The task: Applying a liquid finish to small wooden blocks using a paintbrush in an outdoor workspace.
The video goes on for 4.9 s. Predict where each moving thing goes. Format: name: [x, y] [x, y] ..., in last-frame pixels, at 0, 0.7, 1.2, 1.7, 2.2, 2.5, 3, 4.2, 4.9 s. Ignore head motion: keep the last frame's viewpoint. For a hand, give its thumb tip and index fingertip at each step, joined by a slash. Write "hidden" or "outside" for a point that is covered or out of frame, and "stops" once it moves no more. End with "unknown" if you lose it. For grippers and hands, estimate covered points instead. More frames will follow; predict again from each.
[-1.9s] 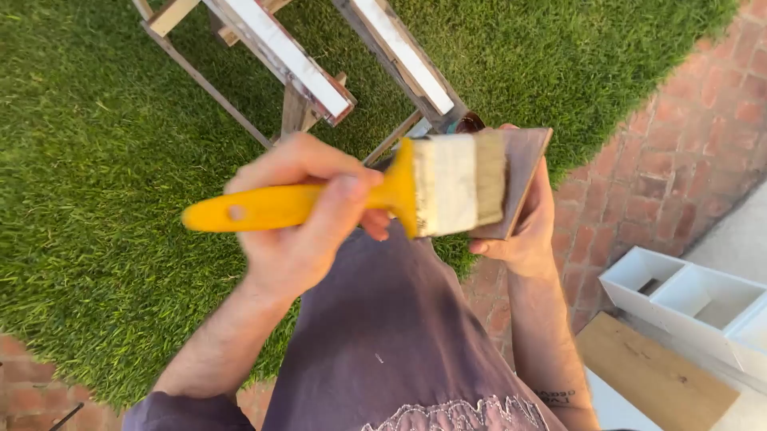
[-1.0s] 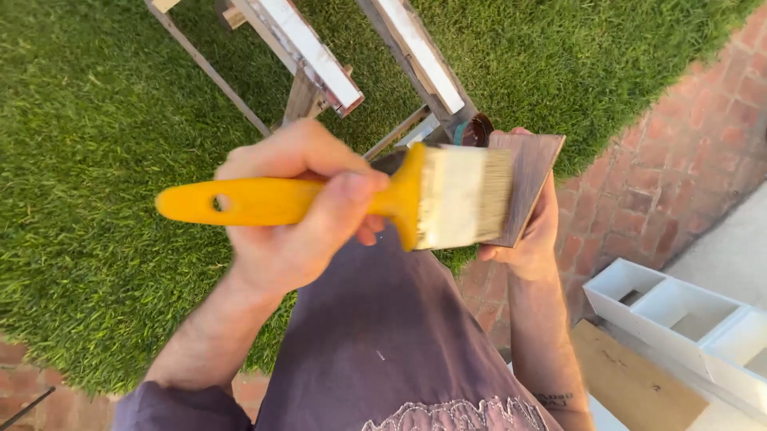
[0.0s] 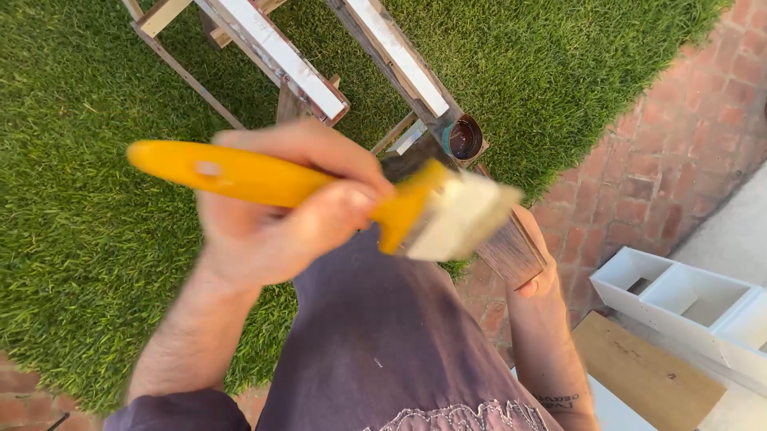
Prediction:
yellow-handled paintbrush: [342, 195] [419, 256] [316, 214] [335, 203] [392, 210] [385, 209] [386, 211] [404, 135] [402, 141]
tapered wooden block: [509, 245] [491, 167] [498, 168] [488, 161] [462, 167] [453, 169] [453, 177] [490, 191] [487, 198]
left hand: [368, 188]/[384, 183] [432, 302]/[439, 257] [307, 221]/[316, 202] [341, 190]/[348, 188] [405, 213]/[427, 181] [397, 212]/[422, 179] [400, 216]/[426, 181] [404, 110]/[407, 120] [417, 118]/[413, 125]
right hand: [494, 190]/[455, 179] [478, 246]/[493, 144] [495, 230]/[523, 121] [467, 219]/[517, 110] [440, 227]/[488, 116] [443, 228]/[472, 120] [447, 235]/[457, 131] [481, 235]/[501, 145] [470, 248]/[501, 150]

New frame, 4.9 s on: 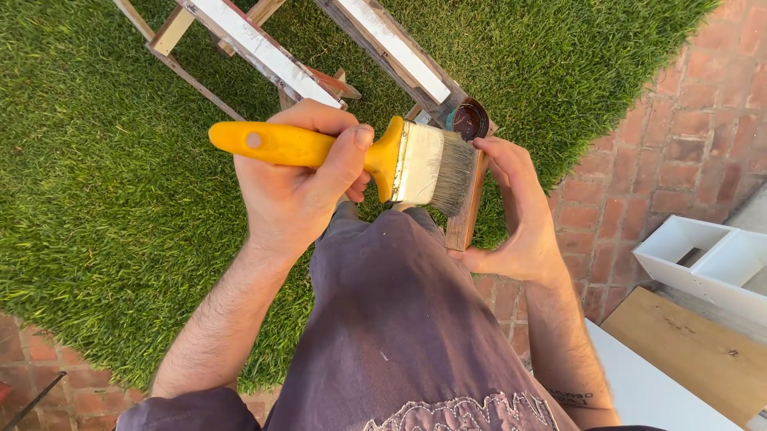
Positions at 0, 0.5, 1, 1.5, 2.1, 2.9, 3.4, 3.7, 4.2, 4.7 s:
yellow-handled paintbrush: [354, 156] [352, 179] [344, 150] [352, 172] [353, 178] [376, 194] [382, 207] [377, 207] [324, 186] [427, 232]
tapered wooden block: [467, 198] [473, 197] [457, 212] [468, 166] [492, 147] [504, 143] [513, 147] [513, 151] [493, 178] [478, 211]
left hand: [365, 130]/[365, 137] [367, 153]/[370, 162] [370, 117]/[365, 137] [366, 164]/[348, 165] [360, 158]/[357, 168] [397, 176]/[393, 179] [399, 190]/[390, 197] [392, 192]/[382, 198] [335, 184]/[328, 165] [449, 237]/[453, 229]
right hand: [452, 251]/[479, 145] [459, 249]/[483, 144] [442, 264]/[467, 158] [439, 206]/[500, 121] [465, 194]/[523, 100] [473, 198]/[532, 102] [485, 209]/[545, 101] [487, 212]/[546, 103] [489, 233]/[517, 117] [499, 269]/[479, 161]

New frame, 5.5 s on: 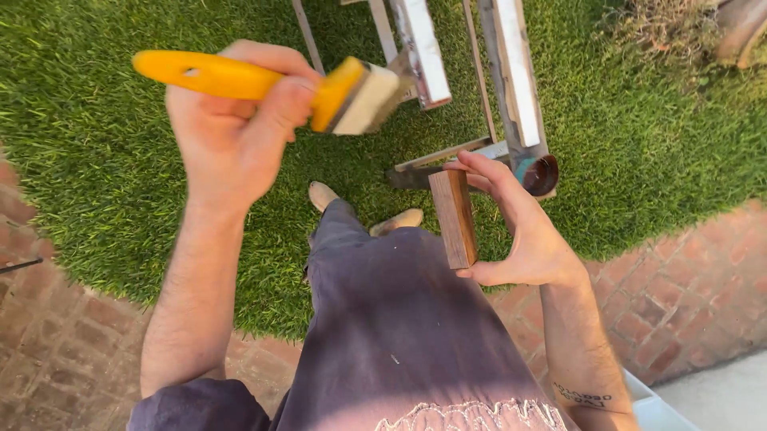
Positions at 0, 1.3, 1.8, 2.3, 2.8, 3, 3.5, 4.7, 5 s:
yellow-handled paintbrush: [282, 87] outside hidden hidden hidden hidden hidden hidden hidden
tapered wooden block: [453, 218] outside hidden hidden hidden hidden hidden hidden hidden
left hand: [303, 80]/[308, 80] outside unknown
right hand: [456, 271]/[463, 155] outside unknown

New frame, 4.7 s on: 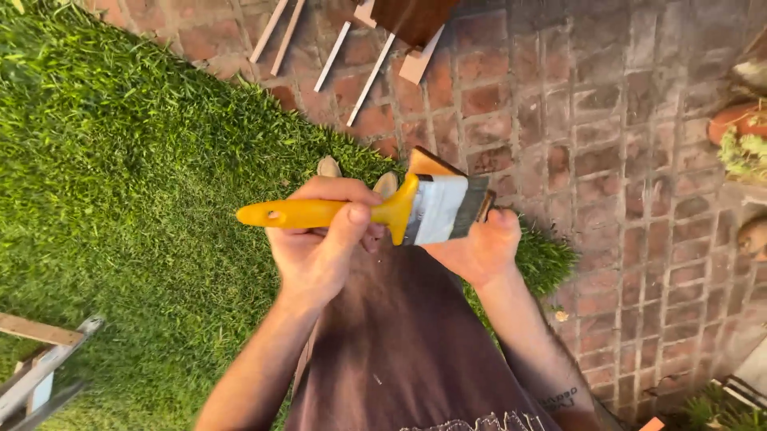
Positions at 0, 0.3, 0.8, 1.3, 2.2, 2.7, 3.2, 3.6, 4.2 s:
yellow-handled paintbrush: [366, 213] [315, 179] [182, 124] [312, 112] [380, 109] [382, 106] [382, 106] [380, 106] [360, 117]
tapered wooden block: [449, 180] [437, 182] [429, 146] [425, 99] [407, 62] [410, 61] stops
left hand: [361, 206]/[372, 201] [316, 163]/[321, 161] [176, 103]/[195, 109] [312, 106]/[316, 113] [381, 104]/[383, 110] [383, 102]/[385, 107] [383, 102]/[384, 107] [381, 103]/[382, 107] [358, 114]/[361, 118]
right hand: [493, 211]/[426, 167] [462, 229]/[399, 161] [451, 162]/[411, 150] [419, 102]/[417, 103] [405, 64]/[423, 52] [411, 63]/[428, 44] [417, 61]/[440, 42] [419, 60]/[438, 38] [441, 81]/[422, 93]

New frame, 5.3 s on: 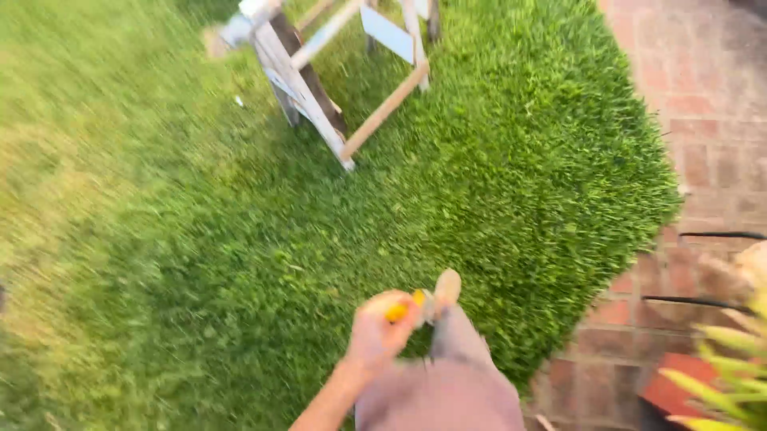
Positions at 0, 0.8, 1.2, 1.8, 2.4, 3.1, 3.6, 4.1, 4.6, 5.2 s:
yellow-handled paintbrush: [413, 305] [315, 34] [262, 69] outside outside outside outside outside outside outside
left hand: [416, 306]/[412, 303] [326, 38]/[317, 33] [267, 62]/[267, 69] outside outside outside outside outside outside outside
right hand: [595, 402]/[581, 406] outside outside outside outside outside outside outside outside outside

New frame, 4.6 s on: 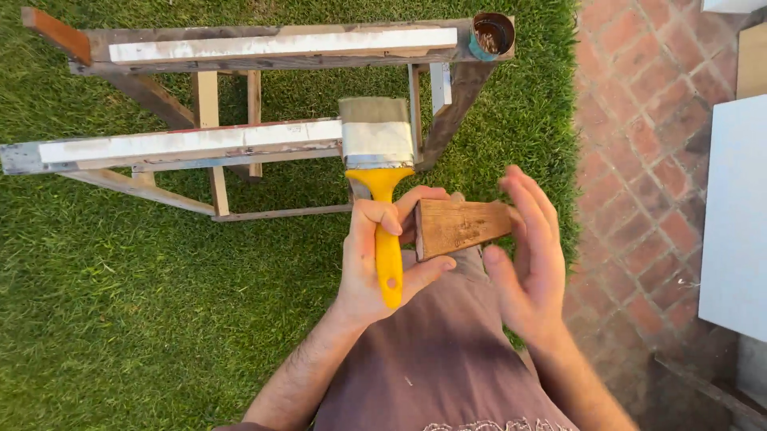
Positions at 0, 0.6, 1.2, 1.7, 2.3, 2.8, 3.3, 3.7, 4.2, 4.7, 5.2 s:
yellow-handled paintbrush: [382, 200] [645, 85] [734, 61] outside outside outside [478, 3] outside outside outside outside
tapered wooden block with dark marks: [464, 227] [681, 138] [731, 95] [657, 71] [649, 106] [659, 108] [668, 98] [663, 61] [707, 13] [737, 15] [734, 14]
left hand: [458, 268]/[403, 234] [713, 139]/[664, 123] [764, 92]/[748, 88] outside outside outside outside/[462, 6] outside outside outside outside
right hand: [490, 254]/[511, 186] [762, 127]/[660, 139] outside/[693, 44] [716, 58]/[648, 60] [697, 91]/[646, 91] [698, 98]/[655, 90] [709, 94]/[665, 78] [691, 73]/[670, 35] [701, 59]/outside [718, 62]/outside [719, 66]/outside

